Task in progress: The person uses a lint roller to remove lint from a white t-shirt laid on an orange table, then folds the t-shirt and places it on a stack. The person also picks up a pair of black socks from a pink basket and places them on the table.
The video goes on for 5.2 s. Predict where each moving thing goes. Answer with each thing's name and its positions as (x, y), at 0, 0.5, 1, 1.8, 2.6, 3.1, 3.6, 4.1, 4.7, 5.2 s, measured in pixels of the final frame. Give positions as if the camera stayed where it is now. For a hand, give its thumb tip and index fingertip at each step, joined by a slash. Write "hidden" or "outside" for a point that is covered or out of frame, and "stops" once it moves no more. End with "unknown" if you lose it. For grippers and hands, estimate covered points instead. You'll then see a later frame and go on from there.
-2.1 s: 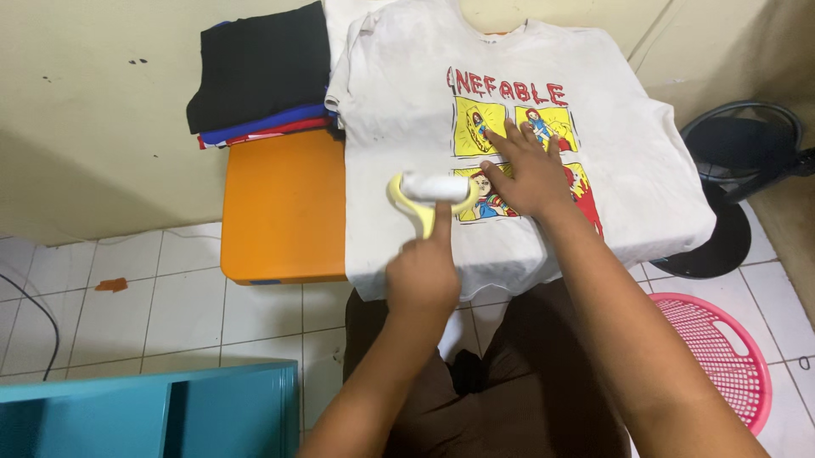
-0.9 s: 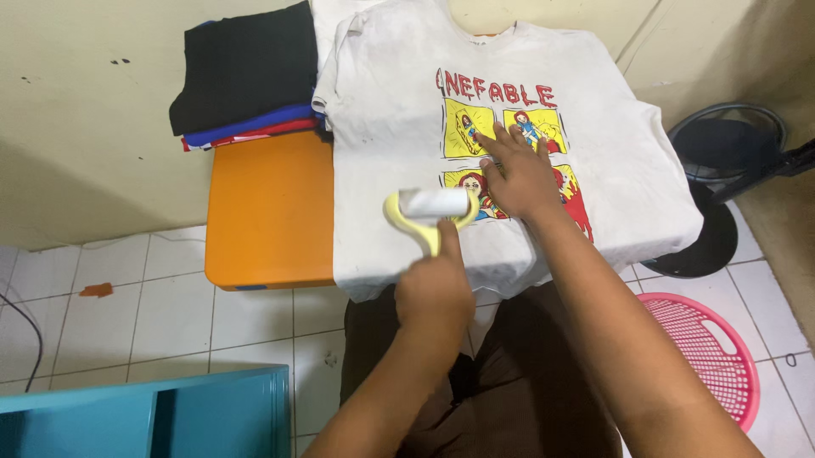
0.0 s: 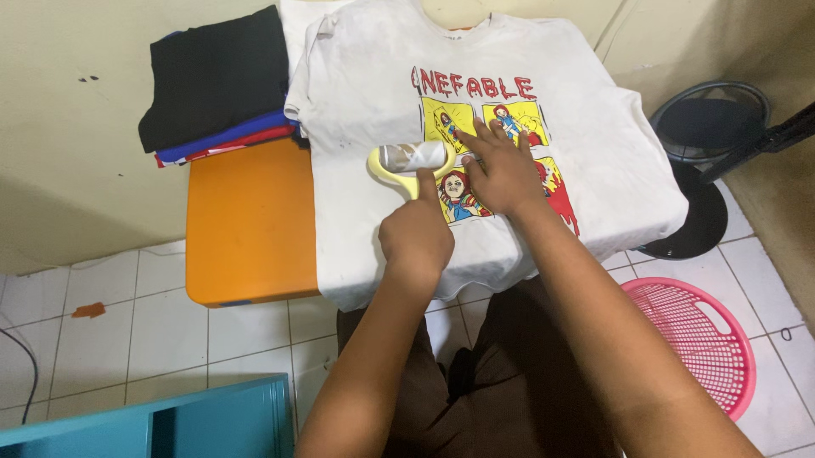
yellow lint roller: (411, 173) (415, 196) (412, 187) (415, 214) (295, 212) (253, 202) (246, 184) (237, 231) stops
white printed t-shirt: (481, 153) (481, 153) (481, 153) (481, 153) (481, 153) (481, 153) (476, 149) (453, 157) (463, 155) (460, 151)
left hand: (431, 224)/(415, 166) (431, 250)/(418, 195) (434, 232)/(418, 184) (437, 272)/(421, 216) (320, 259)/(299, 207) (276, 227)/(244, 200) (288, 190)/(283, 191) (300, 99)/(264, 74) (331, 61)/(328, 60) (388, 106)/(378, 102)
right hand: (467, 162)/(458, 132) (466, 153)/(457, 124) (463, 156)/(454, 126) (466, 154)/(457, 126) (459, 159)/(458, 144) (357, 132)/(356, 114) (295, 96)/(306, 86) outside outside outside

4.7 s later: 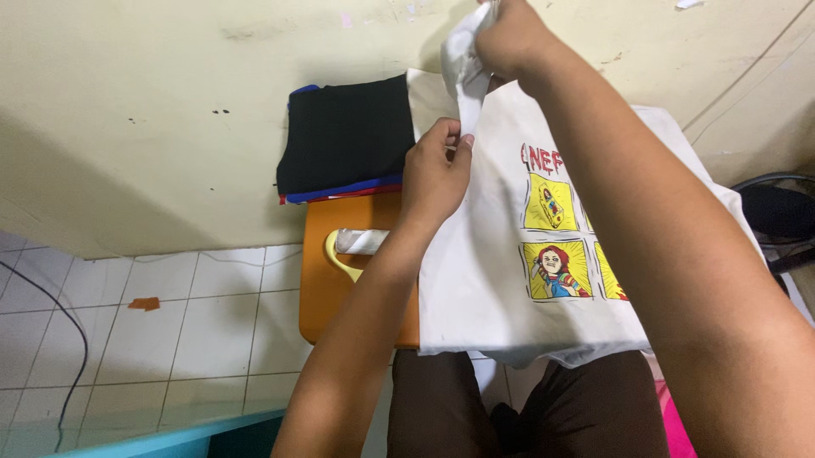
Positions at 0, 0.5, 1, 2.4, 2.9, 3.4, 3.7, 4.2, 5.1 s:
white printed t-shirt: (567, 229) (560, 222) (602, 225) (629, 256) (618, 253) (603, 260) (604, 269) (581, 266) (576, 269)
left hand: (470, 136)/(463, 133) (508, 179)/(495, 171) (595, 190)/(595, 153) (604, 230)/(568, 224) (572, 237)/(552, 239) (524, 219)/(515, 213) (513, 227)/(513, 225) (582, 186)/(586, 181) (581, 137)/(579, 124)
right hand: (477, 44)/(474, 29) outside/(541, 2) outside/(652, 4) (716, 181)/(724, 167) (634, 274)/(634, 224) (573, 284)/(601, 240) (578, 285)/(605, 253) (681, 207)/(678, 181) (720, 172)/(735, 170)

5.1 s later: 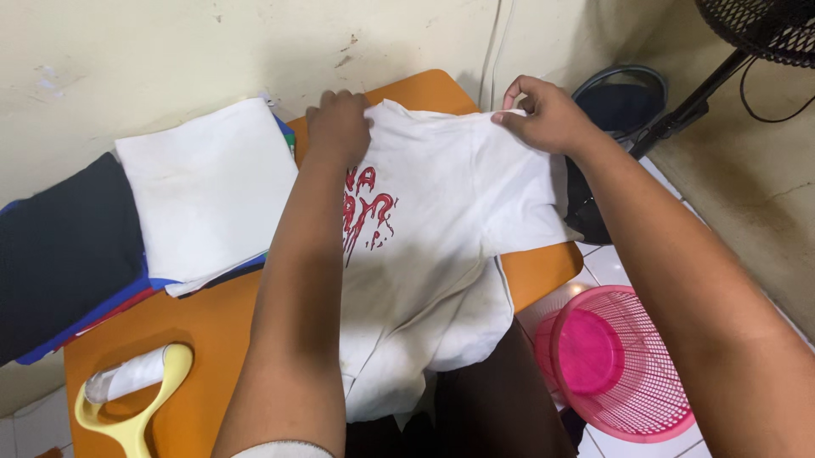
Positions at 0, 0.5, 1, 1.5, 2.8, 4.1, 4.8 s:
white printed t-shirt: (427, 248) (433, 240) (429, 244) (413, 246) (420, 252) (415, 234) (430, 232)
left hand: (368, 121)/(363, 107) (366, 98)/(365, 92) (366, 125)/(341, 117) (314, 118)/(308, 104) (435, 198)/(421, 166) (540, 88)/(540, 82) (389, 113)/(384, 109)
right hand: (495, 119)/(510, 111) (546, 130)/(565, 146) (541, 135)/(557, 127) (429, 203)/(428, 163) (542, 113)/(547, 105) (565, 84)/(549, 97) (569, 92)/(574, 93)

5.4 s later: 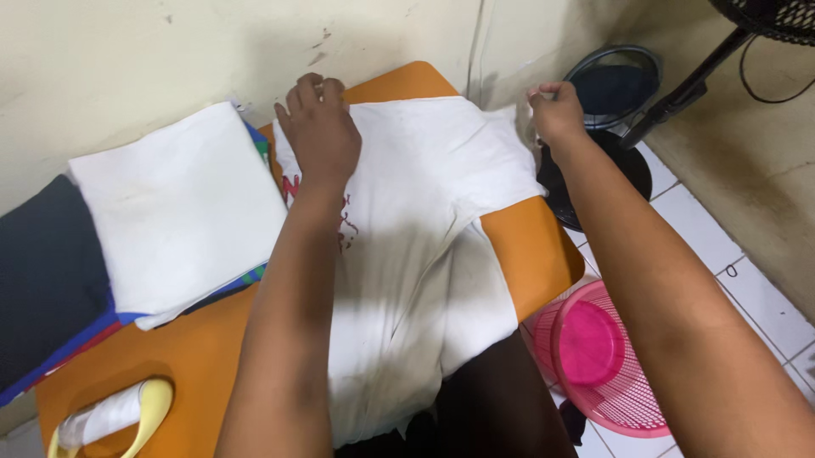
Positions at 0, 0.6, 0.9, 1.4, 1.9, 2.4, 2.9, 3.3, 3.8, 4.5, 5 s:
white printed t-shirt: (407, 248) (414, 259) (414, 259) (407, 257) (393, 267) (420, 267) (408, 291) (412, 292) (412, 300) (410, 294) (409, 258)
left hand: (342, 111)/(337, 92) (355, 145)/(315, 120) (355, 163)/(343, 121) (413, 346)/(392, 327) (406, 372)/(395, 371) (486, 427)/(478, 396) (531, 431)/(528, 408) outside/(527, 443) outside (346, 456)/(345, 456) (335, 401)/(326, 394)
right hand: (528, 93)/(540, 86) (415, 195)/(436, 128) (416, 196)/(435, 127) (420, 217)/(425, 166) (436, 326)/(444, 278) (501, 304)/(557, 289) (502, 383)/(511, 352) (539, 397)/(489, 385) (501, 449)/(487, 403) (489, 447)/(487, 422) (507, 332)/(512, 312)

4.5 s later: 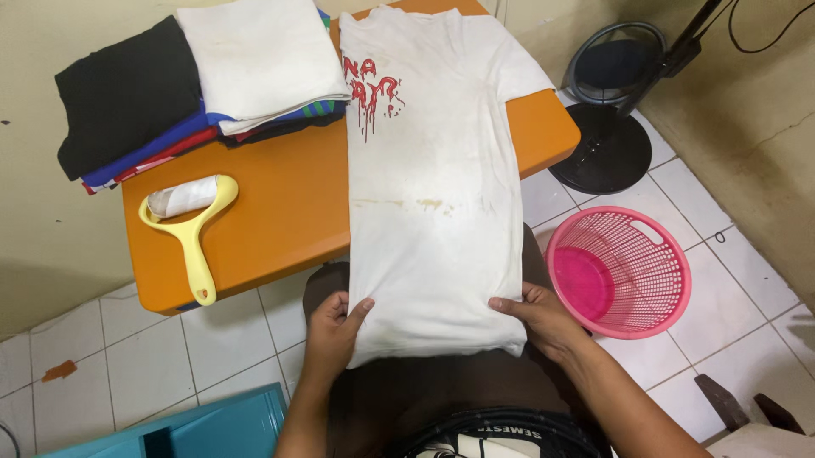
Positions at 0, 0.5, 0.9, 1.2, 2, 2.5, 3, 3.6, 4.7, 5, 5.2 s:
yellow lint roller: (187, 223) (187, 223) (187, 223) (187, 223) (187, 223) (187, 223) (183, 231) (336, 180) (392, 36) (391, 50) (393, 76)
white printed t-shirt: (433, 178) (438, 123) stops
left hand: (369, 300)/(366, 305) (373, 210)/(366, 207) (425, 99)/(413, 71) (418, 80)/(410, 55) (361, 140)/(359, 115) (235, 257)/(178, 221) (221, 255)/(159, 228) (352, 231)/(343, 176) (404, 65)/(403, 27) (403, 87)/(401, 41) (408, 112)/(406, 65)
right hand: (493, 301)/(491, 295) (516, 180)/(521, 164) (448, 87)/(451, 56) (441, 75)/(455, 38) (417, 120)/(416, 89) (329, 207)/(323, 167) (219, 246)/(191, 211) (419, 119)/(400, 88) (452, 134)/(448, 104) stops

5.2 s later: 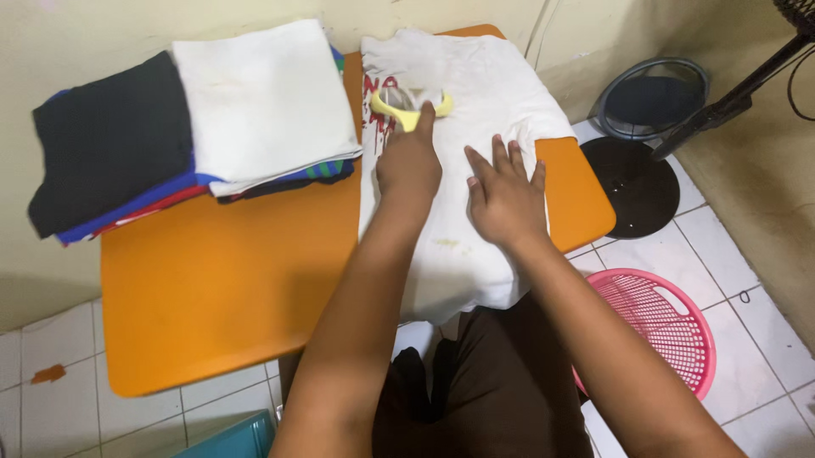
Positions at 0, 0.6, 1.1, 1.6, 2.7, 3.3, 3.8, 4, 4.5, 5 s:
yellow lint roller: (410, 113) (388, 296) (439, 187) (451, 79) (386, 297) (401, 173) (402, 75) (400, 79) (399, 192) (384, 314)
left hand: (423, 152)/(426, 101) (398, 349)/(409, 289) (450, 231)/(459, 183) (457, 113)/(465, 71) (391, 354)/(403, 299) (417, 220)/(418, 165) (415, 112)/(415, 67) (413, 117)/(412, 71) (409, 243)/(411, 188) (396, 368)/(400, 308)
right hand: (472, 183)/(469, 150) (473, 195)/(461, 171) (506, 185)/(499, 154) (502, 187)/(493, 154) (461, 204)/(454, 186) (446, 211)/(457, 169) (449, 216)/(456, 176) (451, 215)/(456, 177) (458, 203)/(459, 166) (476, 187)/(464, 157)

